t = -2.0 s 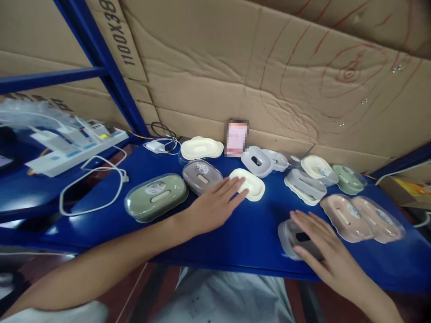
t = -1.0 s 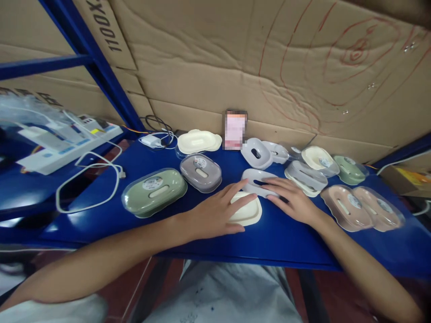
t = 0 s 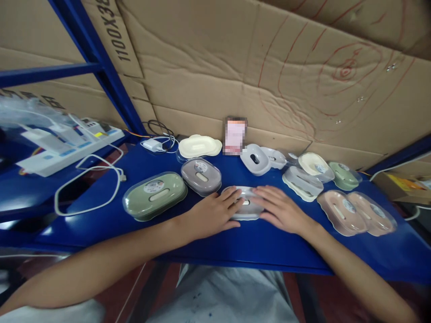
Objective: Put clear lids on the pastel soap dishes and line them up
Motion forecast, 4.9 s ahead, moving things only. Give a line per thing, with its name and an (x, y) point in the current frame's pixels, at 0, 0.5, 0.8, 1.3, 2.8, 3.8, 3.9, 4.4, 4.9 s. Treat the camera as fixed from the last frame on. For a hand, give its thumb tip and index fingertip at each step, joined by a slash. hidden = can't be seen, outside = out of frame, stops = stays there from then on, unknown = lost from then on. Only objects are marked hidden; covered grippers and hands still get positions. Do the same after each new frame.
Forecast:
grey slotted soap dish: (244, 203) (246, 202) (245, 203) (246, 208) (244, 203) (231, 181) (230, 179) (228, 175) (228, 175)
clear lid with sticker: hidden hidden (293, 159) (260, 200) (243, 197) (230, 178) (230, 177) (228, 173) (228, 173)
grey slotted soap dish: (255, 159) (255, 159) (255, 159) (255, 159) (255, 159) (262, 168) (262, 171) (276, 200) (276, 200)
clear lid with sticker: (319, 169) (319, 169) (319, 169) (319, 169) (319, 169) (319, 169) (319, 169) (302, 174) (294, 169)
left hand: (238, 224)/(243, 201) (239, 223)/(245, 201) (238, 221)/(245, 202) (237, 224)/(244, 176) (240, 217)/(242, 183) (226, 188)/(233, 179) (225, 187)/(233, 178) (233, 200)/(245, 191) (239, 229)/(250, 220)
right hand: (258, 217)/(247, 202) (280, 163)/(284, 149) (288, 158)/(288, 147) (273, 192)/(279, 192) (258, 216)/(247, 191) (270, 186)/(263, 179) (271, 189)/(265, 184) (294, 171)/(300, 160) (315, 164)/(322, 159)

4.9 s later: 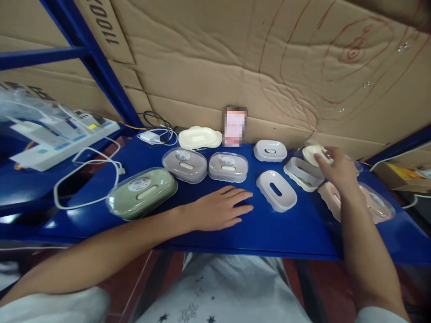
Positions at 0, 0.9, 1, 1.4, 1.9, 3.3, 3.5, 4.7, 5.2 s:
cream soap dish base: (315, 155) (317, 144) (298, 145) (249, 216) (250, 216) hidden hidden hidden hidden
grey slotted soap dish: (276, 190) (276, 190) (276, 190) (276, 190) (254, 199) (248, 207) (248, 208) (247, 202) (242, 204)
clear lid with sticker: (295, 159) (280, 150) (280, 150) (280, 150) (280, 150) (278, 157) (276, 162) (246, 198) (242, 201)
left hand: (241, 219)/(251, 211) (241, 215)/(259, 207) (243, 210)/(262, 198) (238, 234)/(239, 219) (239, 223)/(257, 204) (240, 224)/(253, 206) (240, 225)/(253, 206) (243, 222)/(245, 171) (235, 225)/(250, 180)
right hand: (315, 155)/(323, 149) (309, 156)/(311, 152) (299, 165)/(300, 159) (271, 221)/(261, 210) (265, 216)/(255, 208) (273, 170)/(274, 153) (273, 172)/(270, 155) (254, 216)/(243, 196) (244, 222)/(234, 199)

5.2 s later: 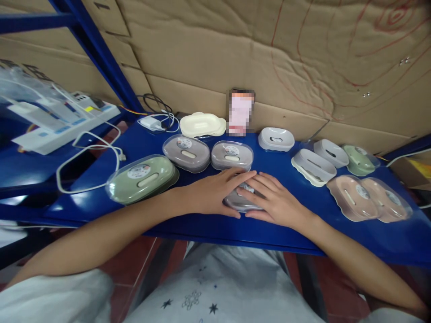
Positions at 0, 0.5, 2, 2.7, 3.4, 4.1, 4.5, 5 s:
grey slotted soap dish: (245, 196) (240, 191) (193, 181) stops
clear lid with sticker: (245, 193) (240, 188) (193, 178) (189, 179) stops
grey soap dish on cream base: (314, 167) (314, 167) (279, 177) (261, 185) (264, 195) (265, 196) (264, 193) (264, 191)
clear lid with sticker: hidden hidden hidden hidden (270, 141) (266, 162) (265, 186) (264, 185)
grey slotted soap dish: (276, 139) (276, 139) (276, 139) (276, 139) (299, 145) (294, 156) stops
left hand: (237, 217)/(254, 171) (206, 184)/(207, 167) (197, 197)/(210, 198) (251, 201)/(260, 190) (252, 210)/(261, 204) (248, 209)/(265, 196) (248, 204)/(264, 177) (249, 205)/(257, 175)
right hand: (246, 215)/(237, 191) (250, 208)/(241, 193) (274, 189)/(269, 172) (275, 167)/(272, 150) (295, 158)/(294, 142) (270, 173)/(266, 162) (269, 196)/(263, 180) (266, 204)/(254, 191)

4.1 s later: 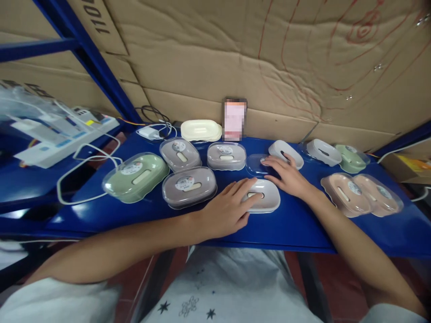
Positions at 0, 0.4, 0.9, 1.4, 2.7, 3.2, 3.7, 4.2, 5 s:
grey soap dish on cream base: (259, 196) (258, 193) (258, 191) (256, 190) (277, 152) stops
clear lid with sticker: (261, 164) (260, 187) (259, 186) (257, 186) (278, 149) stops
grey slotted soap dish: (286, 154) (286, 154) (286, 154) (286, 154) (288, 154) (258, 168) (272, 155) (256, 192) (254, 192)
cream soap dish base: (201, 130) (201, 130) (201, 130) (201, 130) (203, 130) (204, 130) (255, 186) (256, 212) hidden
left hand: (246, 210)/(261, 197) (246, 206)/(259, 179) (247, 207)/(253, 177) (248, 206)/(254, 178) (193, 139)/(195, 136) (197, 135)/(197, 135) (240, 195)/(241, 196) (248, 210)/(257, 200) (244, 211)/(249, 198)
right hand: (266, 175)/(261, 164) (265, 197)/(258, 182) (262, 204)/(250, 193) (260, 205)/(249, 192) (287, 163)/(288, 160) (274, 175)/(269, 174) (279, 163)/(277, 163) (264, 211)/(260, 204) (279, 176)/(272, 172)

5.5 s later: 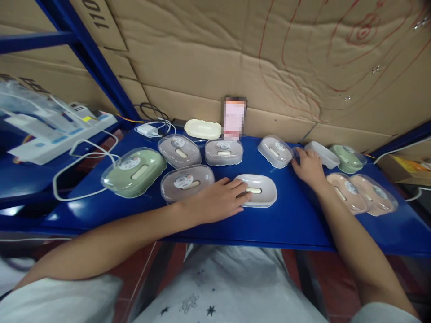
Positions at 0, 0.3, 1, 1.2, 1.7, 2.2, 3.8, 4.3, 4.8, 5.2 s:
grey slotted soap dish: (255, 190) (255, 190) (255, 189) (253, 188) (252, 189) (251, 188) (277, 173) (277, 174) (276, 174) (301, 160)
clear lid with sticker: (303, 153) (299, 159) (296, 160) (294, 161) (252, 185) (252, 184) (278, 170) (279, 171) (277, 171) (303, 158)
cream soap dish base: (203, 129) (203, 129) (203, 129) (203, 129) (203, 129) (203, 129) (203, 129) (201, 123) (204, 121) (207, 121)
left hand: (242, 208)/(251, 197) (242, 207)/(250, 196) (242, 205)/(253, 190) (242, 201)/(251, 173) (242, 201)/(249, 168) (245, 200)/(243, 170) (200, 141)/(195, 142) (204, 142)/(203, 131) (205, 141)/(205, 130) (204, 128)/(206, 123)
right hand: (291, 159)/(295, 149) (292, 168)/(288, 157) unknown

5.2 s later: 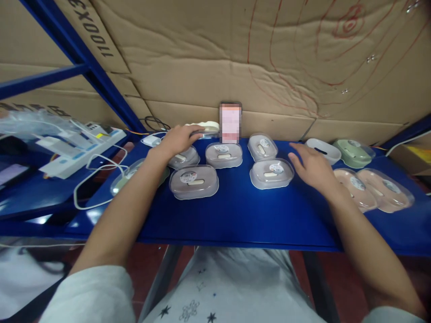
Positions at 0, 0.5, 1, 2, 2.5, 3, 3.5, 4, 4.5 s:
grey slotted soap dish: (324, 151) (311, 148) (245, 200) (241, 192) (241, 192) (239, 189) (262, 183) (275, 187) (240, 196)
cream soap dish base: (204, 127) (204, 129) (204, 140) (204, 140) (207, 140) (209, 140) (237, 207) (233, 206) (231, 212)
clear lid with sticker: (204, 134) (201, 130) (210, 139) (244, 178) (261, 171) (279, 172) stops
left hand: (202, 134)/(205, 129) (200, 127)/(200, 125) (207, 144)/(210, 139) (246, 197)/(247, 183) (201, 142)/(203, 140) (203, 145)/(202, 145) (230, 199)/(225, 195) (237, 181)/(246, 178) (224, 213)/(249, 192)
right hand: (291, 157)/(288, 146) (307, 151)/(309, 145) (243, 222)/(233, 212) (257, 192)/(250, 175) (262, 186)/(255, 175) (245, 214)/(233, 203) (267, 210)/(253, 197) (277, 200)/(269, 186) (245, 220)/(235, 203)

